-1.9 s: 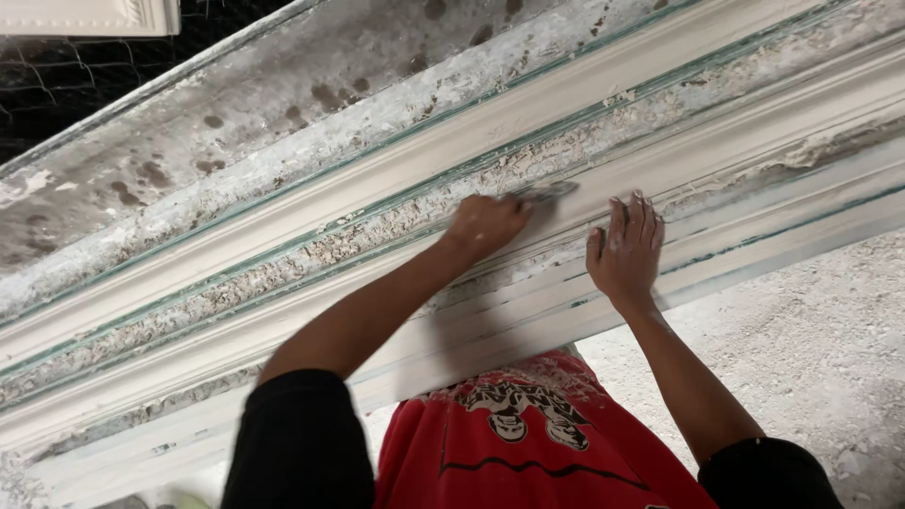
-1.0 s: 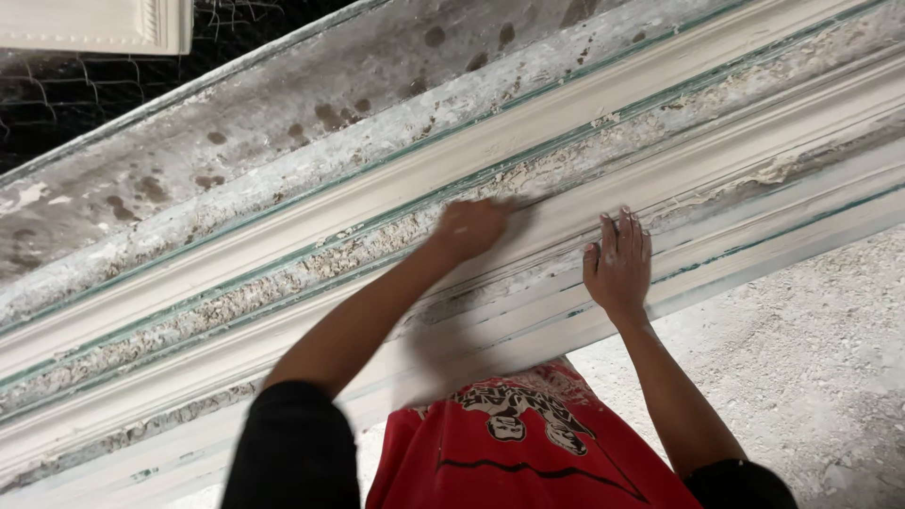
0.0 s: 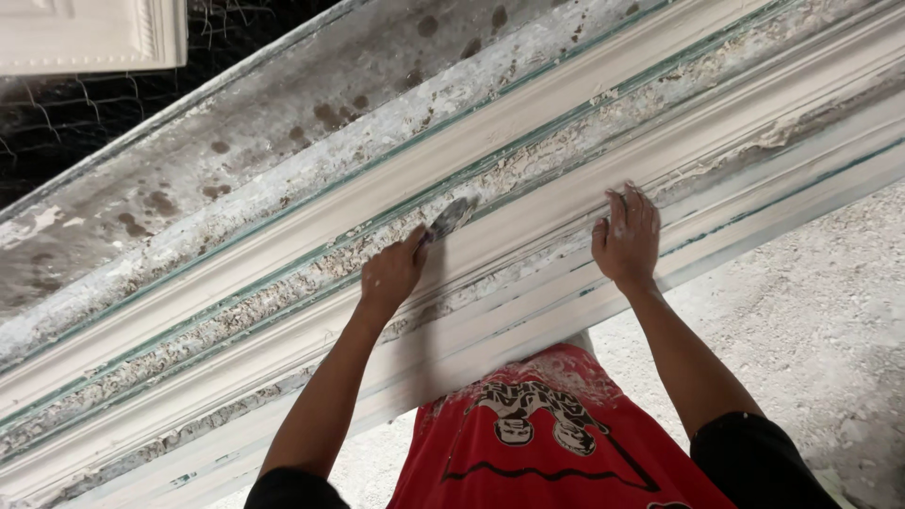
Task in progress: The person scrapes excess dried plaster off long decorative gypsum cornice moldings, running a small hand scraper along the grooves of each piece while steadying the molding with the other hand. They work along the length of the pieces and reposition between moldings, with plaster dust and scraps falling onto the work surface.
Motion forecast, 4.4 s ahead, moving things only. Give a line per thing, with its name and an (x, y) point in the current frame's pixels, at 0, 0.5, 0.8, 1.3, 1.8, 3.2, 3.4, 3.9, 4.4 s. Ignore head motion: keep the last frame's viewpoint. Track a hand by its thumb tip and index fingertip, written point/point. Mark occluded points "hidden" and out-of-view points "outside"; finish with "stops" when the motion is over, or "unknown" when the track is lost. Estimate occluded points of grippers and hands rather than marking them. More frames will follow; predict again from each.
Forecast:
small metal hand scraper: (445, 222) (654, 118) (555, 182) (624, 152) (671, 134) (624, 138) (731, 82) (642, 148) (668, 130)
left hand: (433, 243)/(430, 220) (624, 163)/(630, 129) (514, 220)/(535, 189) (575, 187)/(599, 164) (627, 166)/(643, 143) (602, 165)/(595, 145) (701, 106)/(690, 96) (602, 180)/(631, 153) (629, 161)/(641, 140)
right hand: (602, 218)/(610, 188) (611, 224)/(619, 189) (741, 146)/(749, 116) (754, 142)/(761, 112) (755, 147)/(763, 112) (760, 144)/(768, 110) (766, 142)/(769, 109) (757, 145)/(769, 109) (759, 142)/(769, 110)

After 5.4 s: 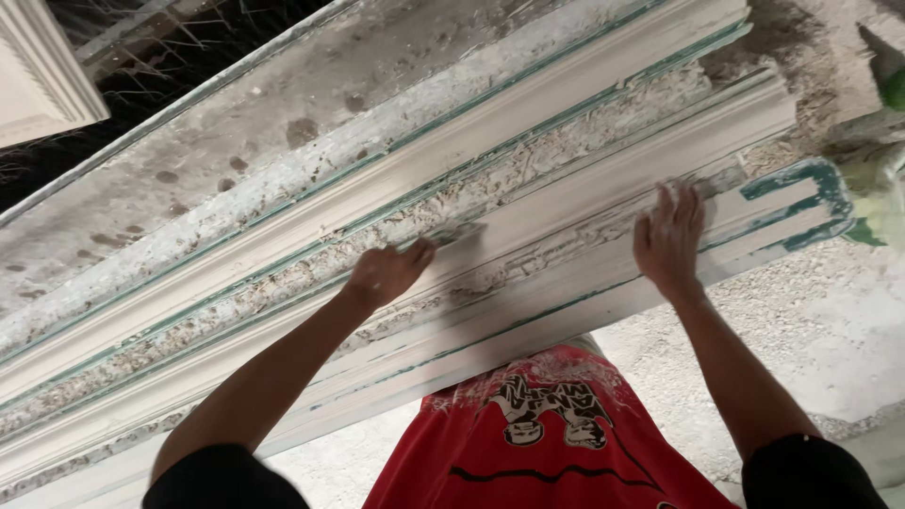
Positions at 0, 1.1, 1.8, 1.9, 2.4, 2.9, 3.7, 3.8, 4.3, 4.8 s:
small metal hand scraper: (452, 236) (541, 199) (490, 207) (531, 191) (398, 251) (526, 186) (539, 182) (549, 184) (545, 180) (575, 164)
left hand: (413, 260)/(437, 237) (500, 228)/(515, 204) (467, 232)/(469, 215) (500, 221)/(501, 200) (383, 269)/(383, 252) (500, 215)/(502, 185) (521, 199)/(520, 180) (519, 200)/(520, 183) (526, 188)/(525, 173) (549, 184)/(559, 161)
right hand: (637, 207)/(654, 179) (647, 200)/(668, 168) (656, 202)/(670, 168) (659, 201)/(672, 167) (655, 203)/(674, 167) (673, 188)/(685, 155) (675, 198)/(693, 164) stops

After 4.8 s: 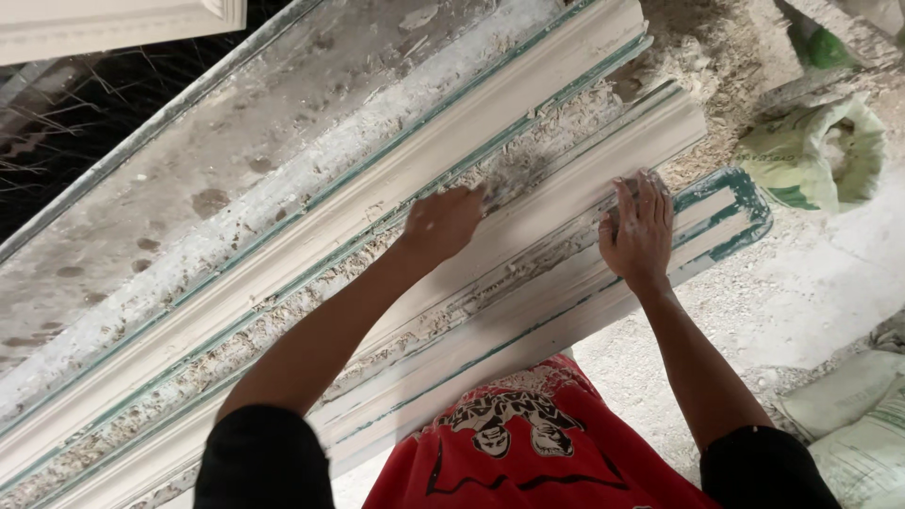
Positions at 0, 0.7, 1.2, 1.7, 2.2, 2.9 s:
small metal hand scraper: (502, 188) (476, 211) (497, 197) (480, 217) (497, 218) (568, 167)
left hand: (479, 212)/(486, 186) (451, 233)/(459, 210) (470, 222)/(481, 199) (433, 249)/(457, 218) (449, 254)/(475, 223) (523, 202)/(540, 175)

